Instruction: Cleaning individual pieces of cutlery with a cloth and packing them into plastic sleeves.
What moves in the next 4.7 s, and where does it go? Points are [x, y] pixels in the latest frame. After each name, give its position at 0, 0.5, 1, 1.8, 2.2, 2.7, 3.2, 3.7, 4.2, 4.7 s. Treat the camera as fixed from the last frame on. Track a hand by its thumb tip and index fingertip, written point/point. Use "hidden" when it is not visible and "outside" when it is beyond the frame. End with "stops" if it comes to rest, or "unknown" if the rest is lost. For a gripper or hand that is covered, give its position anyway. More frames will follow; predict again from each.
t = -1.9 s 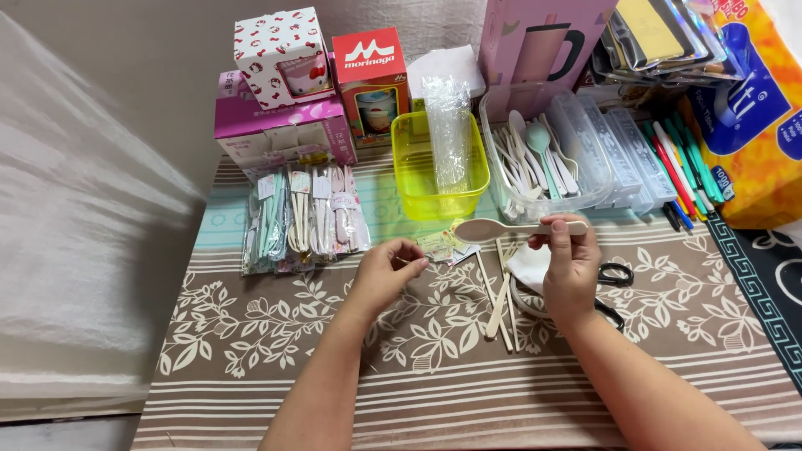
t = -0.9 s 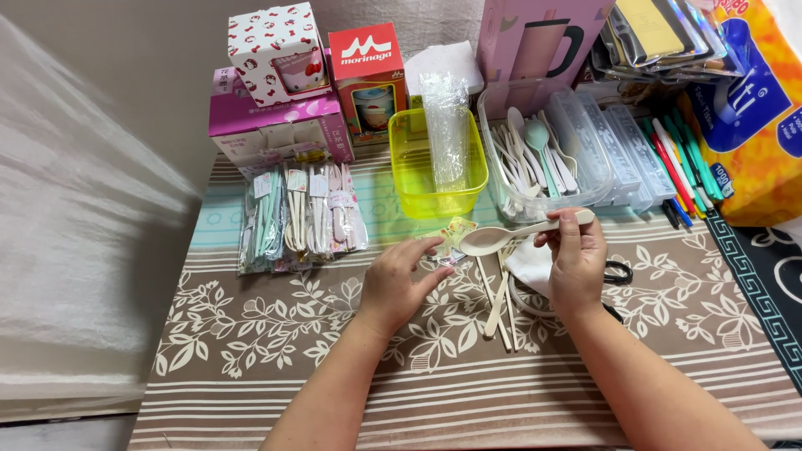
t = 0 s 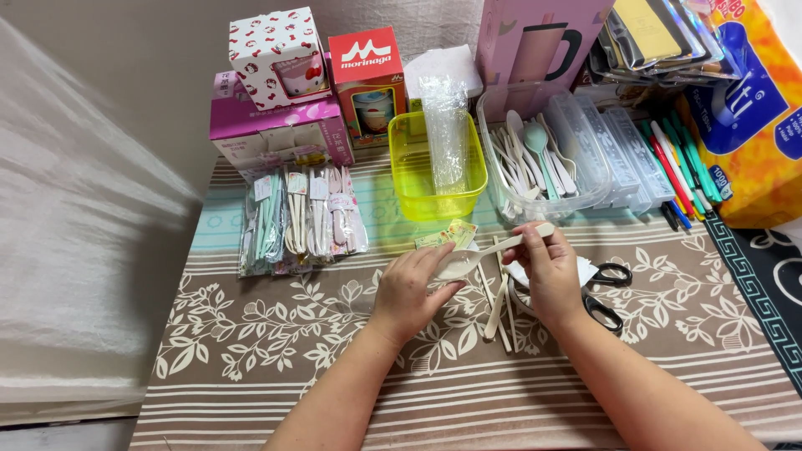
beige spoon: [489, 249] [445, 263] [376, 297] [388, 294] stops
beige fork: [499, 303] [499, 303] [499, 303] [497, 293] [471, 244] [480, 264] [488, 268] [483, 247] [505, 249] [474, 266]
white wiping cloth: [579, 269] [579, 269] [579, 269] [530, 253] [515, 239] [495, 242] [527, 222] [500, 246] [514, 233] [481, 272]
clear plastic sleeve: [432, 278] [434, 276] [425, 280] [392, 295] stops
left hand: [461, 287]/[455, 245] [458, 276]/[450, 242] [458, 282]/[458, 248] [497, 326]/[479, 315] [453, 277]/[455, 283] [467, 289]/[472, 282] [467, 287]/[469, 282] [451, 278]/[457, 273] [474, 281]/[476, 280] [465, 276]/[452, 248]
right hand: [530, 228]/[516, 232] [502, 242]/[505, 236] [456, 288]/[453, 271] [540, 273]/[547, 272] [526, 229]/[524, 230] [497, 250]/[500, 242] [521, 222]/[525, 225] [496, 248]/[494, 238] [522, 227]/[513, 225] [473, 275]/[472, 283]

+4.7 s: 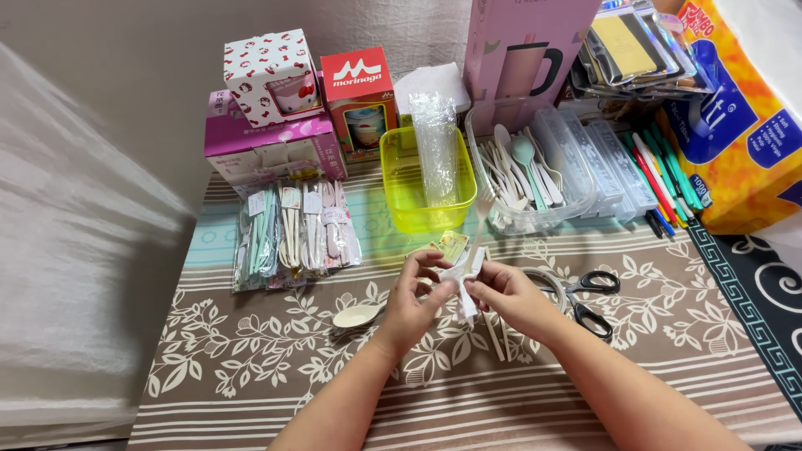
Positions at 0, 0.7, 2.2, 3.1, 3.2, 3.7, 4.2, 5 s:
beige spoon: [373, 308] [373, 308] [373, 308] [373, 308] [373, 308] [355, 311] [361, 309] [354, 310]
beige fork: [456, 272] [458, 290] [420, 256] [519, 248] [521, 249] [514, 250] [479, 261] [433, 272]
white wiping cloth: [466, 278] [475, 259] [510, 257] stops
clear plastic sleeve: [372, 311] [372, 311] hidden [414, 287] [415, 286] [421, 286] [423, 289] [424, 279]
left hand: [456, 285]/[443, 258] [464, 292]/[462, 307] [420, 256]/[418, 257] [428, 295]/[419, 279] [431, 293]/[423, 278] [437, 293]/[429, 276] [449, 292]/[444, 267] [443, 280]/[434, 258]
right hand: [463, 284]/[463, 291] [468, 272]/[470, 278] [473, 291]/[468, 250] [541, 226]/[529, 238] [548, 226]/[534, 238] [555, 224]/[540, 234] [533, 237]/[505, 243] [482, 256]/[475, 248]

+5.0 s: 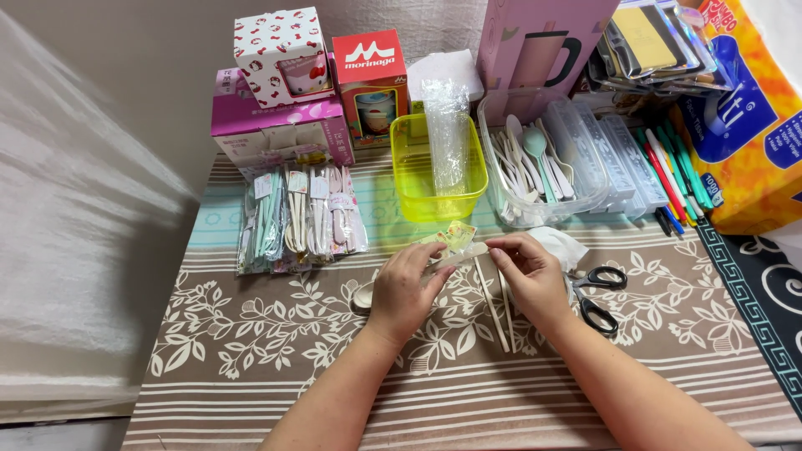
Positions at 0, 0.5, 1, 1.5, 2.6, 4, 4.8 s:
beige spoon: [365, 297] [371, 299] [367, 301] [386, 291] stops
beige fork: [445, 262] [370, 294] [367, 297] [390, 287] stops
beige chopstick: [490, 302] [490, 302] [490, 302] [490, 302] [453, 265] [452, 266] [434, 234]
white wiping cloth: [560, 248] [560, 248] [560, 248] [528, 248] [557, 214] [470, 307] [561, 266]
clear plastic sleeve: [436, 268] [439, 274] [439, 273] [396, 284] stops
left hand: [453, 270]/[444, 247] [462, 278]/[457, 257] [452, 278]/[450, 257] [477, 306]/[490, 299] [452, 285]/[446, 283] [456, 261]/[462, 254] [403, 232]/[397, 232]
right hand: [493, 247]/[487, 239] [469, 279]/[468, 262] [499, 266]/[484, 254] [540, 260]/[540, 248] [580, 223]/[568, 212] [469, 306]/[463, 290] [504, 258]/[508, 222]

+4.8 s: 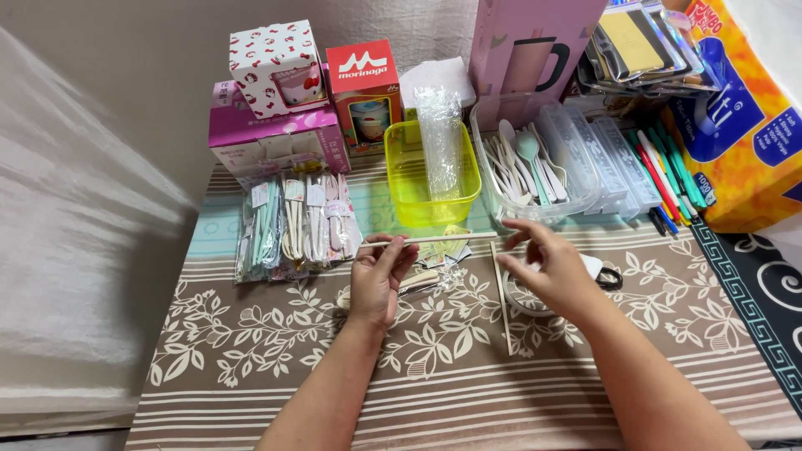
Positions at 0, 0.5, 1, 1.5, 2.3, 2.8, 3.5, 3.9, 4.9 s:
beige spoon: [407, 284] [409, 281] [417, 275] [414, 293] [400, 298] [406, 287] [373, 300] stops
beige fork: [407, 281] [409, 278] [417, 272] [413, 291] [400, 296] [406, 284] [372, 296] stops
beige chopstick: [429, 239] [518, 243] [497, 242] [460, 263] [435, 276] [430, 274] [397, 286] stops
beige chopstick: [501, 298] [501, 298] [501, 298] [501, 298] [501, 298] [501, 298] [472, 300] [451, 302] [456, 290]
white wiping cloth: [586, 267] [586, 267] [586, 267] [586, 267] [586, 267] [586, 267] [586, 267] [521, 254] [483, 260]
clear plastic sleeve: [414, 283] [415, 280] [421, 272] [418, 288] [410, 290] [411, 283] [376, 297] stops
left hand: [398, 238]/[393, 239] [431, 289]/[409, 264] [424, 290]/[414, 277] [426, 279]/[432, 262] [424, 286]/[432, 260] [420, 283]/[428, 259] [476, 294]/[471, 269] [459, 281]/[470, 281] [468, 285]/[469, 285]
right hand: [499, 262]/[503, 226] [558, 214]/[539, 230] [565, 215]/[543, 224] [515, 235]/[495, 240] [484, 260]/[493, 249] [480, 253]/[476, 259] [466, 276]/[461, 273] [530, 250]/[531, 247] [483, 255]/[482, 248]

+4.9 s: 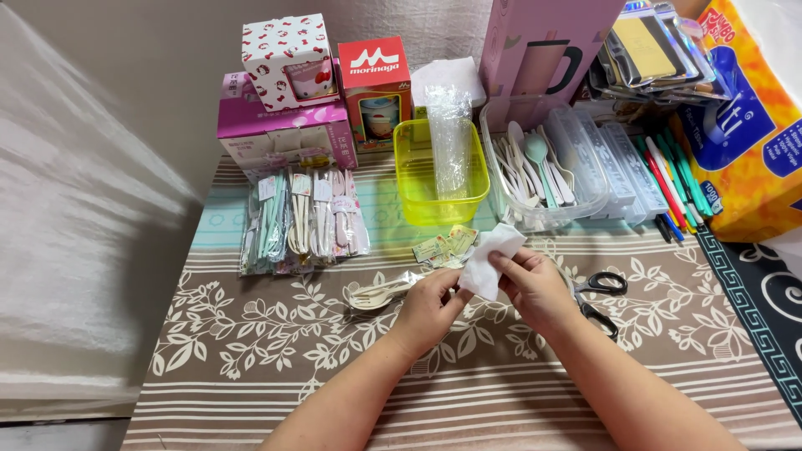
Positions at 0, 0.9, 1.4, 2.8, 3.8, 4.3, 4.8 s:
beige chopstick: [462, 288] [492, 257] [488, 256] [484, 251] [486, 238] [480, 218] [541, 237]
white wiping cloth: [490, 259] [492, 254] [544, 226] [543, 228] [573, 210] [547, 253] [533, 253]
clear plastic sleeve: [396, 287] [396, 287] [396, 287] [396, 287] [396, 287] [396, 287] [418, 282]
left hand: [473, 284]/[474, 284] [469, 284]/[469, 304] [464, 276]/[463, 272] [450, 263]/[452, 270] [438, 257]/[433, 257] [428, 246]/[423, 248] [422, 262]/[413, 251]
right hand: [489, 255]/[487, 248] [489, 254]/[488, 246] [546, 221]/[547, 218] [538, 224]/[541, 221] [571, 209]/[577, 205] [543, 247]/[544, 225] [578, 211]/[558, 227]

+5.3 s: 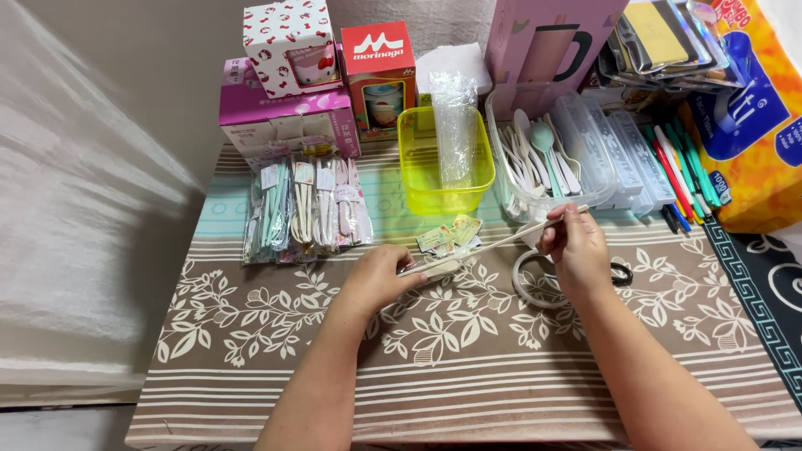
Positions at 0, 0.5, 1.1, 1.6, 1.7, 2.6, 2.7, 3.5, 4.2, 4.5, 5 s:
beige spoon: [424, 271] [431, 285] [429, 289] [431, 288] [435, 290] [454, 290] [453, 292] [444, 269] [434, 310] [422, 315] [422, 307]
beige fork: [424, 268] [431, 282] [429, 286] [431, 285] [435, 288] [454, 288] [453, 290] [445, 266] [434, 307] [422, 313] [422, 305]
beige chopstick: hidden [452, 264] [450, 270] [451, 267] [451, 269] [460, 269] [459, 269] [437, 257] [439, 293] [428, 302] [428, 298]
beige chopstick: [508, 239] [487, 254] [480, 262] [462, 270] [462, 272] [467, 277] [467, 278] [454, 254] [446, 300] [436, 308] [436, 306]
clear plastic sleeve: [426, 268] [447, 272] [446, 278] [448, 275] [449, 278] [461, 277] [459, 278] [445, 263] [441, 300] [432, 305] [430, 303]
left hand: [423, 282]/[410, 275] [441, 268]/[447, 260] [442, 274]/[451, 265] [450, 287]/[455, 264] [452, 290]/[459, 270] [469, 269]/[468, 251] [471, 271]/[467, 253] [434, 236]/[434, 217] [461, 261]/[463, 253] [450, 270]/[452, 260] [415, 253]/[421, 237]
right hand: [572, 205]/[552, 216] [545, 219]/[520, 229] [514, 237]/[532, 228] [503, 242]/[502, 237] [503, 244]/[502, 239] [475, 270]/[480, 268] [473, 276]/[477, 269] [453, 300]/[448, 283] [491, 256]/[489, 243] [488, 277]/[489, 276] [492, 258]/[486, 253]

